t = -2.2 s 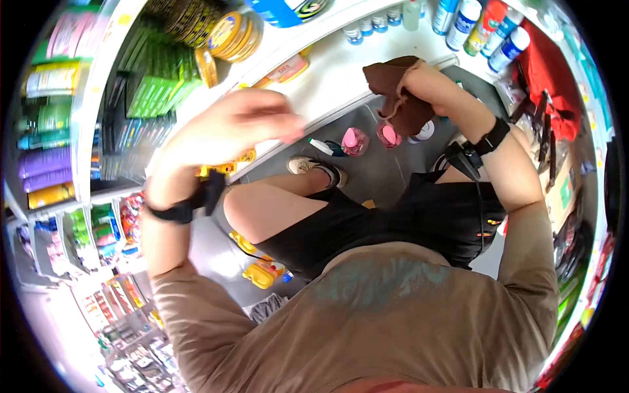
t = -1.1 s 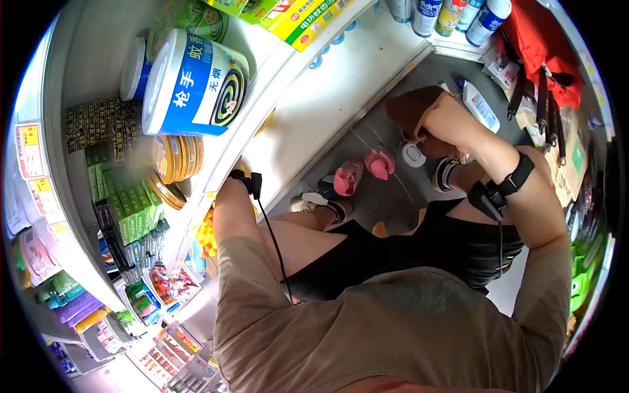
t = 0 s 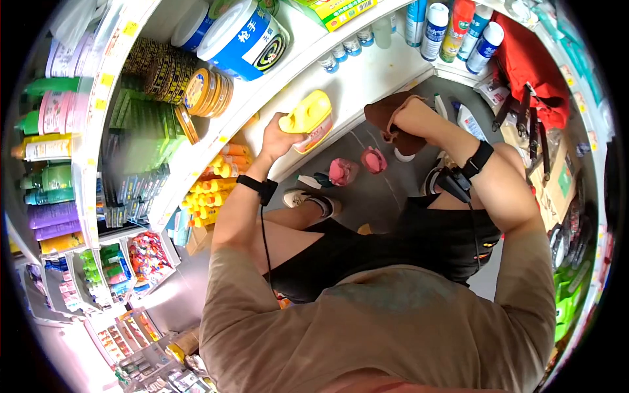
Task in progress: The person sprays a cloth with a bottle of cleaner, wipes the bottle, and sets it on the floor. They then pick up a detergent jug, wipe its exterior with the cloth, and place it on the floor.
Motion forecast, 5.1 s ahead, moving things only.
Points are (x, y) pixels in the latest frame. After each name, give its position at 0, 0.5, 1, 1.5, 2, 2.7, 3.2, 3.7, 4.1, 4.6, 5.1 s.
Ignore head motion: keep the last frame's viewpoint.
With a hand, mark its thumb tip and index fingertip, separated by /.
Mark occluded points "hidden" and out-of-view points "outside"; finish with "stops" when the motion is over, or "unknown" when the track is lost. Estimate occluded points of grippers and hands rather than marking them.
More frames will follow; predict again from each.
yellow detergent jug: (310, 122) (304, 130) (293, 125) (305, 133) (329, 143) (339, 144) (355, 173) (368, 173) (362, 181) (344, 166) (345, 147)
brown cloth: (393, 120) (432, 77) (372, 125) (329, 170) (368, 184) (387, 151) (398, 133) (404, 174) (379, 168) (396, 191) (404, 173)
left hand: (304, 135)/(292, 119) (269, 171)/(253, 117) (244, 186)/(214, 128) (296, 174)/(237, 149) (314, 184)/(247, 168) (326, 191)/(266, 158) (333, 215)/(286, 176) (324, 229)/(290, 175) (334, 224)/(301, 179) (291, 173)/(292, 154) (294, 183)/(297, 140)
right hand: (392, 124)/(389, 125) (440, 57)/(426, 44) (354, 110)/(331, 76) (308, 160)/(298, 134) (337, 177)/(297, 134) (357, 114)/(335, 92) (389, 178)/(368, 136) (371, 176)/(370, 137) (368, 170)/(349, 147) (376, 192)/(372, 181) (387, 161)/(384, 145)

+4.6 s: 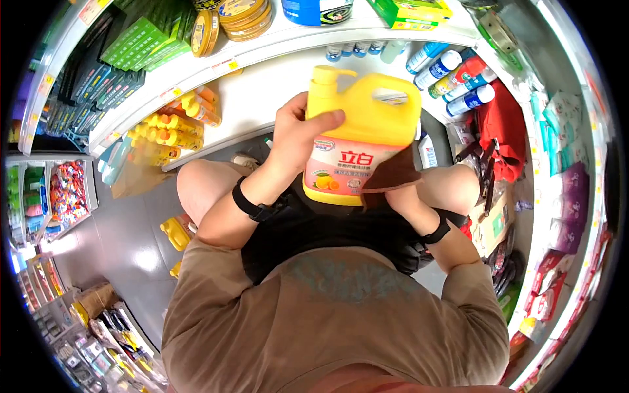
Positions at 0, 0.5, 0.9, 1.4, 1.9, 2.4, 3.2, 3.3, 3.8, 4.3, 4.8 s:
yellow detergent jug: (356, 136) (370, 120) (382, 127) (379, 132) (375, 125) (375, 133) (384, 143) (382, 132) (379, 121) (388, 130) (394, 149)
brown cloth: (395, 172) (403, 160) (424, 131) (423, 127) (398, 150) (414, 144) (430, 191) (418, 186) (448, 185) (427, 201) (436, 211)
left hand: (340, 115)/(339, 101) (346, 124)/(343, 92) (384, 165)/(371, 119) (384, 177)/(368, 131) (383, 175)/(364, 134) (377, 181)/(362, 141) (367, 173)/(361, 131) (367, 172)/(358, 127) (368, 167)/(348, 118) (370, 176)/(355, 130) (367, 175)/(369, 137)
right hand: (377, 168)/(376, 158) (393, 146)/(394, 132) (413, 126)/(405, 116) (400, 130)/(395, 124) (355, 163)/(365, 129) (376, 130)/(396, 116) (414, 185)/(426, 166) (429, 188)/(429, 168) (503, 197)/(476, 160) (395, 198)/(393, 174) (424, 220)/(425, 192)

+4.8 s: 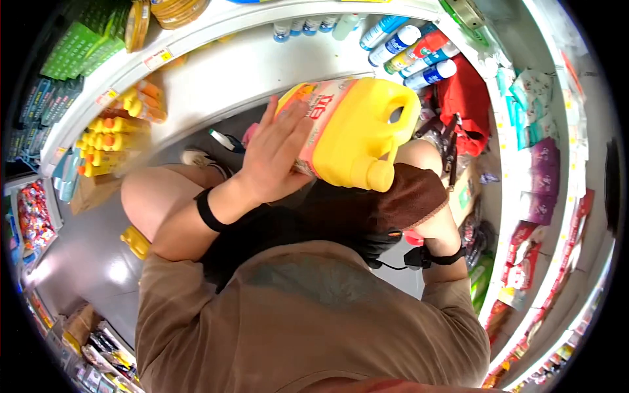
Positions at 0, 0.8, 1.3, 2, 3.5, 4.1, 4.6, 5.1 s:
yellow detergent jug: (344, 133) (325, 152) (322, 152) (337, 159) (314, 133) (298, 150) (295, 106) (278, 86)
brown cloth: (398, 199) (362, 177) (345, 171) (410, 98) (403, 111) (356, 131) (320, 148) (394, 101)
left hand: (315, 164)/(312, 121) (314, 185)/(324, 153) (313, 183)/(318, 153) (314, 187)/(313, 148) (304, 164)/(304, 122) (296, 170)/(300, 136) (291, 144)/(273, 107) (243, 110)/(252, 72)
right hand: (384, 210)/(383, 178) (348, 183)/(349, 180) (355, 183)/(379, 179) (407, 96)/(424, 107) (415, 90)/(394, 87) (318, 143)/(331, 124) (338, 148)/(335, 130) (450, 78)/(425, 52)

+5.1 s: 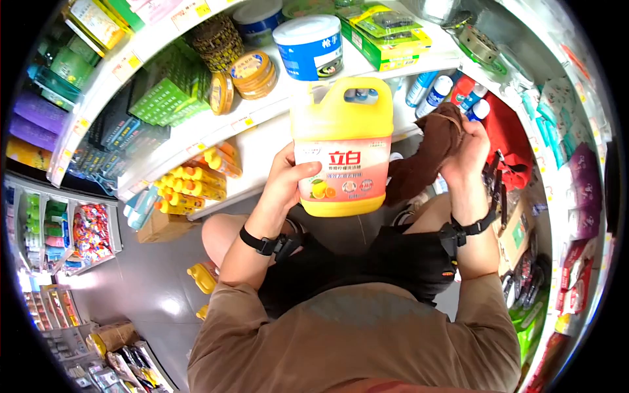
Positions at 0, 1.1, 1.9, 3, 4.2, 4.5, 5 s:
yellow detergent jug: (342, 147) (336, 141) (357, 158) (333, 133) (356, 153) (350, 157) (350, 145)
brown cloth: (428, 149) (408, 120) (431, 123) (389, 179) (411, 165) (421, 166) (428, 165)
left hand: (320, 165)/(323, 138) (320, 164)/(320, 135) (334, 181)/(337, 150) (304, 165)/(306, 122) (318, 148)/(348, 130) (349, 141)/(367, 150) (353, 139)/(378, 150)
right hand: (466, 120)/(443, 104) (393, 118)/(398, 106) (437, 84)/(432, 85) (397, 143)/(392, 147) (430, 142)/(414, 127) (439, 143)/(423, 127) (446, 144)/(432, 128)

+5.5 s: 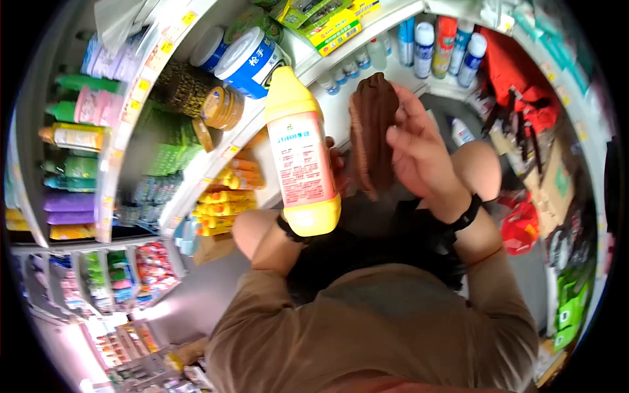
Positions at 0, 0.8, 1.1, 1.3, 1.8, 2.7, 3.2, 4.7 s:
yellow detergent jug: (302, 154) (279, 142) (275, 155) (284, 140) (318, 121) (418, 75) (421, 65) (371, 68)
brown cloth: (374, 130) (295, 148) (314, 93) (359, 173) (371, 188) (393, 153) (394, 140) (401, 154)
left hand: (289, 150)/(329, 140) (277, 160)/(272, 141) (269, 167)/(266, 151) (261, 170)/(256, 152) (232, 194)/(258, 169) (321, 320)/(328, 323) (322, 321)/(331, 324) (197, 137)/(226, 126)
right hand: (390, 129)/(382, 83) (297, 183)/(292, 154) (301, 114)/(306, 91) (334, 126)/(329, 116) (357, 159)/(338, 126) (445, 95)/(408, 78) (447, 93)/(423, 76) (406, 97)/(383, 82)

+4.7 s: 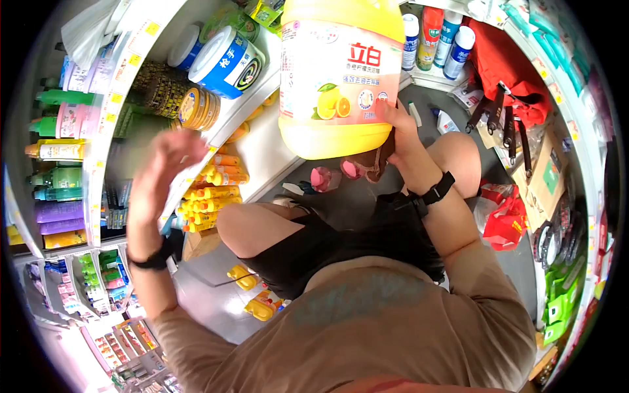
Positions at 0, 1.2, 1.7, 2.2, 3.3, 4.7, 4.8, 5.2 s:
yellow detergent jug: (340, 69) (238, 120) (240, 111) (245, 112) (252, 102) (217, 298) (222, 294) (227, 289)
brown cloth: (371, 159) (315, 107) (292, 157) (318, 173) (329, 190) (335, 155) (331, 158) (330, 168)
left hand: (164, 155)/(194, 136) (237, 136)/(225, 117) (240, 139)/(230, 121) (258, 142)/(228, 122) (247, 136)/(239, 103) (217, 292)/(217, 303) (222, 289)/(222, 299) (232, 283)/(232, 292)
right hand: (375, 101)/(355, 82) (309, 127)/(311, 109) (283, 187)/(274, 171) (338, 124)/(305, 117) (361, 115)/(317, 113) (326, 115)/(320, 120) (322, 120)/(316, 124) (325, 133)/(321, 133)

